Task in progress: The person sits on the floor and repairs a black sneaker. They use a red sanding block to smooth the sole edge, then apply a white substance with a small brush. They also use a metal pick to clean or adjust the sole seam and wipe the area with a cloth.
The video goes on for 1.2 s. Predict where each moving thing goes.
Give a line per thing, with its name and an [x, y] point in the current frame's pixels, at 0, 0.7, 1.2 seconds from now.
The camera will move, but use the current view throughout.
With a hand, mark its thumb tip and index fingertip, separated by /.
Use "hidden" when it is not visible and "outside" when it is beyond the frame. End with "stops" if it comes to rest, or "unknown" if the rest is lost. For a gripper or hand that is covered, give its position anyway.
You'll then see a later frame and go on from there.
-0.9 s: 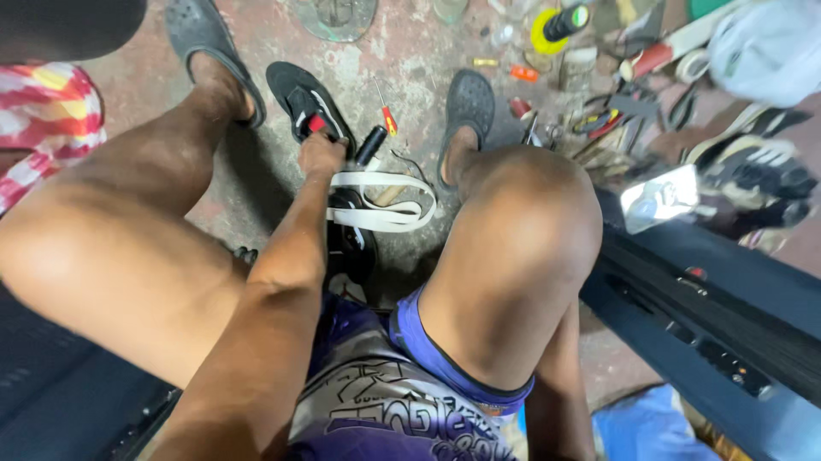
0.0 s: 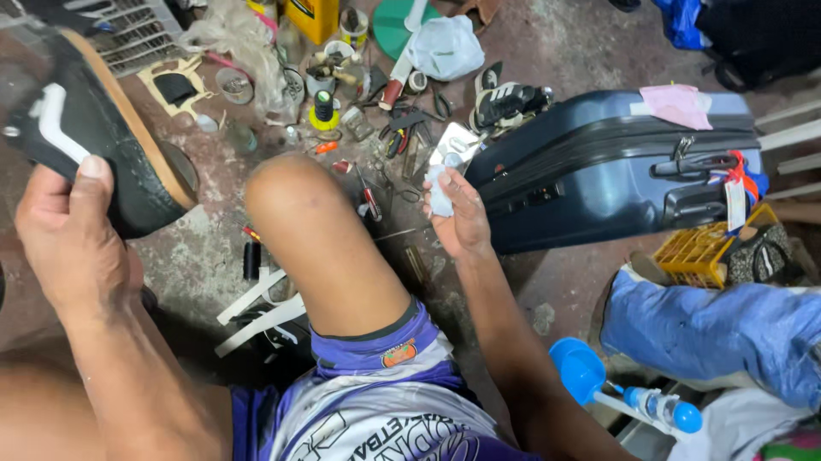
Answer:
black sneaker with white stripe: [96, 134] [144, 167] [131, 170]
small white cloth: [440, 190] [265, 177] [183, 192]
left hand: [112, 160]/[110, 163] [165, 198]/[170, 185] [147, 191]/[150, 184]
right hand: [447, 177]/[439, 168] [250, 183]/[250, 171] [174, 205]/[162, 193]

